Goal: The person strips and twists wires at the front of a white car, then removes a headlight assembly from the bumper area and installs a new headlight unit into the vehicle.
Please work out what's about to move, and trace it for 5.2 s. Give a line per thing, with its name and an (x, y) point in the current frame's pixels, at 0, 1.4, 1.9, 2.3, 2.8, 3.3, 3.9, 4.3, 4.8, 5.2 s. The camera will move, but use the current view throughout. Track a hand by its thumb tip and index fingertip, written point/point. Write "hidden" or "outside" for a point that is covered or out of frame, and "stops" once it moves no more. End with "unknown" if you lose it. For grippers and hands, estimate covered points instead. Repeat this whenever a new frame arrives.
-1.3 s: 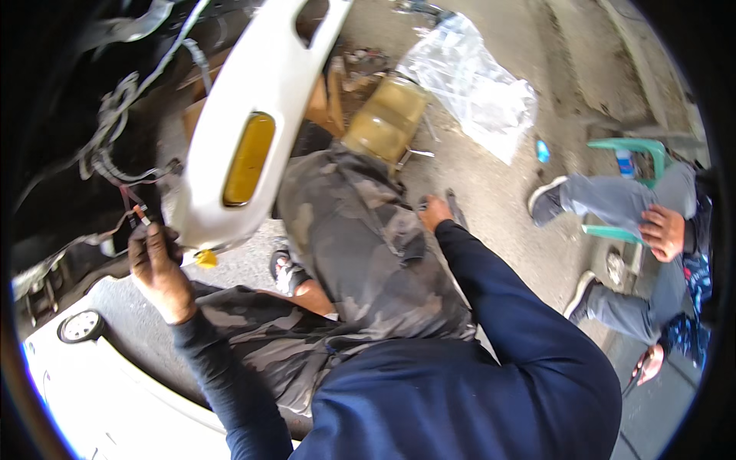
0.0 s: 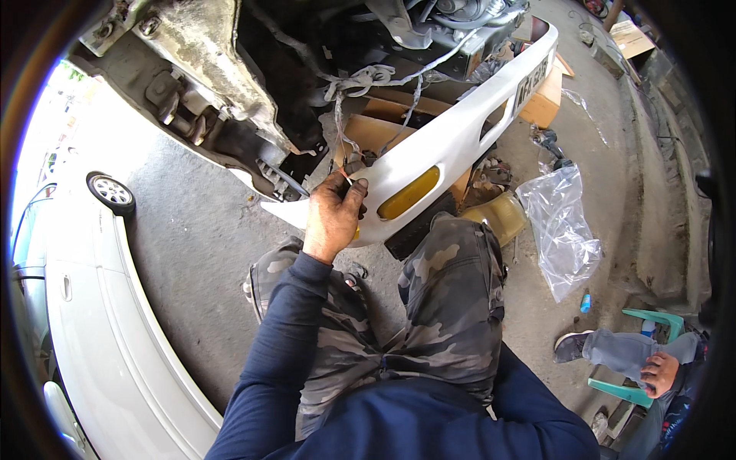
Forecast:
dark metal pliers: hidden (420, 174) (418, 192) (434, 176) (416, 182) (401, 173) (398, 149) (396, 160) stops
wires with yellow connector: (347, 184) (366, 176) (361, 176) (355, 156) (350, 154) (352, 150) (353, 125) (351, 134) (353, 139) (352, 141)
left hand: (365, 184)/(360, 170) (371, 156)/(381, 164) (366, 154)/(378, 161) (365, 158)/(357, 135) (363, 157)/(364, 148) (365, 154)/(362, 150) (383, 137)/(363, 130) (386, 146)/(359, 150) (391, 161)/(359, 150) (390, 165)/(358, 142)
right hand: (453, 313)/(457, 317) (444, 194)/(457, 176) (444, 207)/(459, 192) (443, 201)/(455, 193) (416, 202)/(426, 190) (405, 197)/(418, 179) (405, 170)/(418, 155) (400, 182)/(412, 167) (402, 189)/(414, 170) (405, 188)/(416, 165)

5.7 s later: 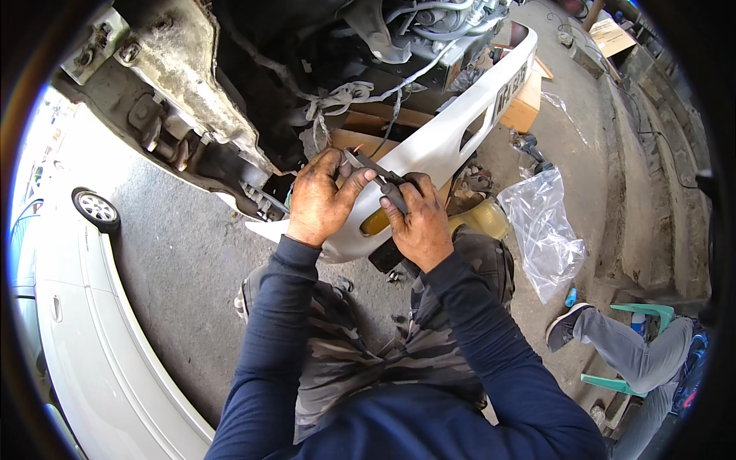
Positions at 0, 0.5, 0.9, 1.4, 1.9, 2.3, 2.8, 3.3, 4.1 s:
left hand: (374, 176)/(342, 174) (377, 176)/(339, 183) (377, 174)/(339, 185) (354, 165)/(350, 167) (357, 171)/(349, 161) (379, 179)/(347, 177) stops

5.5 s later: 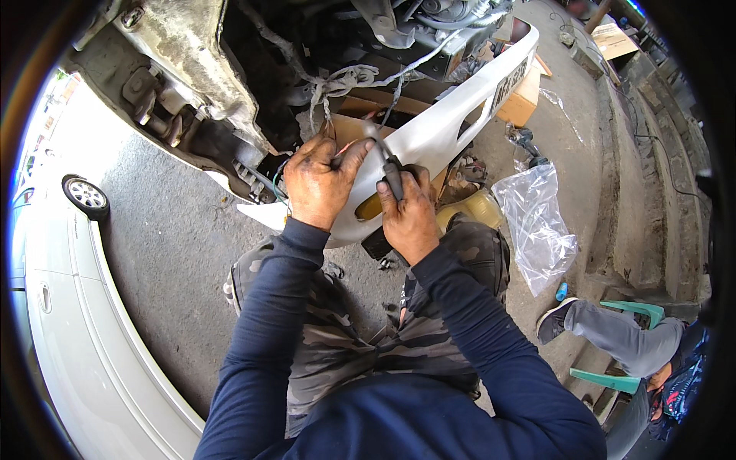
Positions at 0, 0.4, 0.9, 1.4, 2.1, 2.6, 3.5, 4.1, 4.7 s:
left hand: (370, 148)/(329, 162) (366, 157)/(333, 156) (372, 171)/(343, 145) (371, 164)/(339, 157) (365, 148)/(330, 155) (344, 149)/(339, 146) (352, 150)/(346, 143) (367, 158)/(343, 154) (342, 148)/(339, 147)
right hand: (380, 187)/(394, 175) (387, 191)/(397, 170) (385, 192)/(397, 171) (383, 189)/(396, 177) (387, 181)/(398, 173) (390, 189)/(400, 172) (385, 194)/(398, 179) (390, 190)/(403, 175) (396, 187)/(407, 169)

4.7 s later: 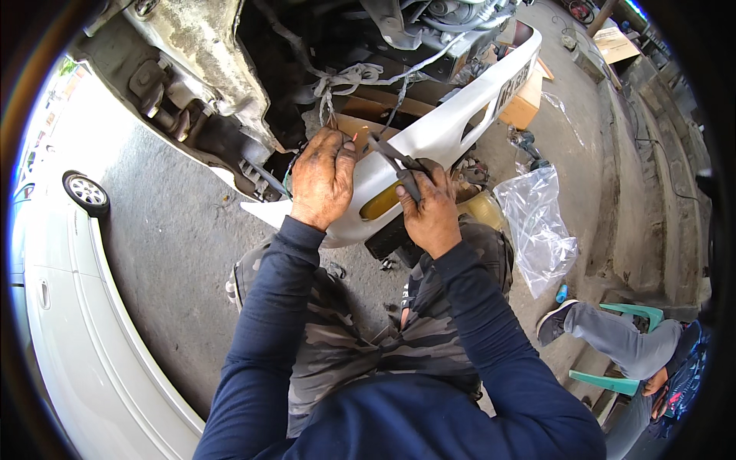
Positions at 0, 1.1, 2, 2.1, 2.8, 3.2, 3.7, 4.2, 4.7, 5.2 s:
dark metal pliers: (399, 164) (472, 167) hidden hidden hidden hidden hidden hidden hidden hidden
wires with yellow connector: (347, 138) (345, 138) (345, 168) (345, 169) (370, 166) (371, 157) (375, 165) (364, 164) stops
left hand: (349, 148)/(346, 146) (339, 152)/(342, 149) (344, 183)/(343, 126) (346, 183)/(344, 125) (372, 171)/(373, 172) (373, 166)/(378, 166) (376, 169)/(379, 159) (364, 165)/(373, 156) stops
right hand: (401, 187)/(412, 169) (474, 193)/(477, 180) (461, 197)/(461, 190) (429, 196)/(429, 187) (374, 141)/(373, 134) (395, 139)/(390, 128) (381, 163)/(383, 162) (392, 162)/(379, 144) (380, 159)/(378, 147) (383, 149)/(380, 139)

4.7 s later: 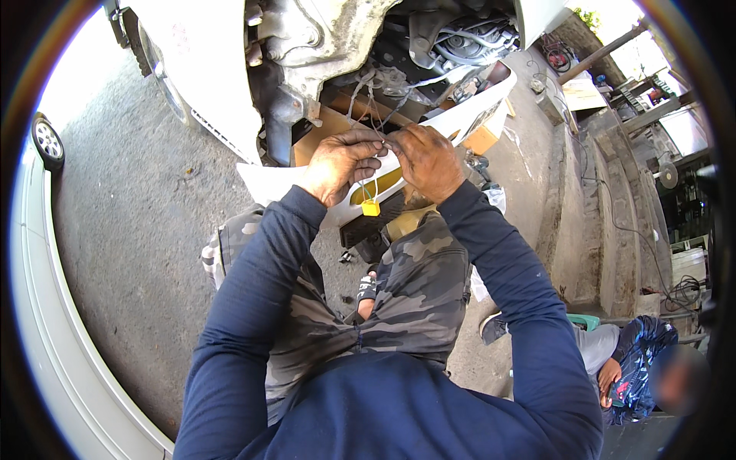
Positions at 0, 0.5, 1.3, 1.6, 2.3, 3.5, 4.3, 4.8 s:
left hand: (379, 145)/(384, 140) (373, 149)/(378, 144) (369, 149)/(375, 145) (370, 149)/(375, 145) (369, 149)/(373, 144) stops
right hand: (392, 147)/(393, 137) (395, 140)/(393, 132) (392, 148)/(392, 134) (380, 156)/(381, 154) (381, 146)/(382, 145) (386, 153)/(386, 142) (380, 150)/(380, 144) (393, 152)/(391, 139)

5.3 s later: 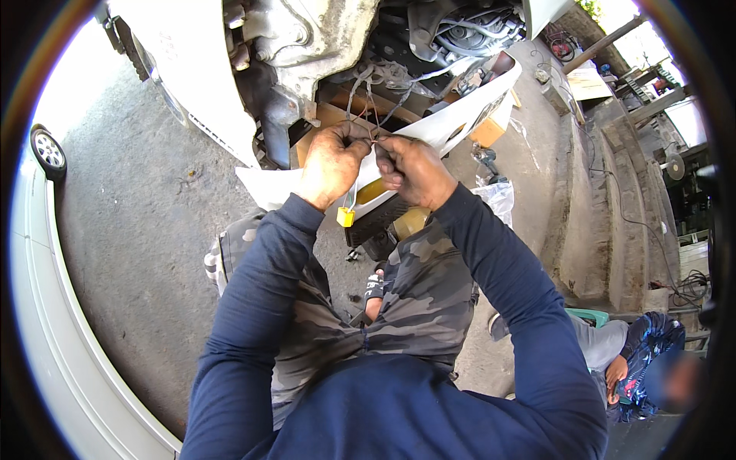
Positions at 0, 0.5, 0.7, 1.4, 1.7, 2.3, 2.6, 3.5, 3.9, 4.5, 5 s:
dark metal pliers: hidden hidden hidden (413, 286) (449, 273) (417, 152) (418, 146) (424, 170) (417, 143) (417, 153) (426, 149)
wires with yellow connector: (371, 147) (363, 152) (356, 148) (352, 144) (360, 150) (371, 149) (370, 152) (373, 138) (373, 149) (374, 144) (373, 143)
left hand: (367, 144)/(372, 142) (360, 146)/(368, 144) (355, 138)/(361, 133) (348, 132)/(351, 136) (359, 137)/(360, 146) (371, 137)/(378, 147) (374, 140)/(384, 147) (376, 138)/(366, 142) (376, 141)/(382, 147) stops
right hand: (383, 143)/(380, 150) (372, 147)/(375, 130) (441, 167)/(446, 152) (411, 301)/(424, 295) (444, 276)/(441, 281) (437, 176)/(441, 148) (443, 166)/(442, 139) (430, 179)/(431, 193) (444, 160)/(444, 134) (434, 174)/(441, 161) (437, 172)/(441, 158)

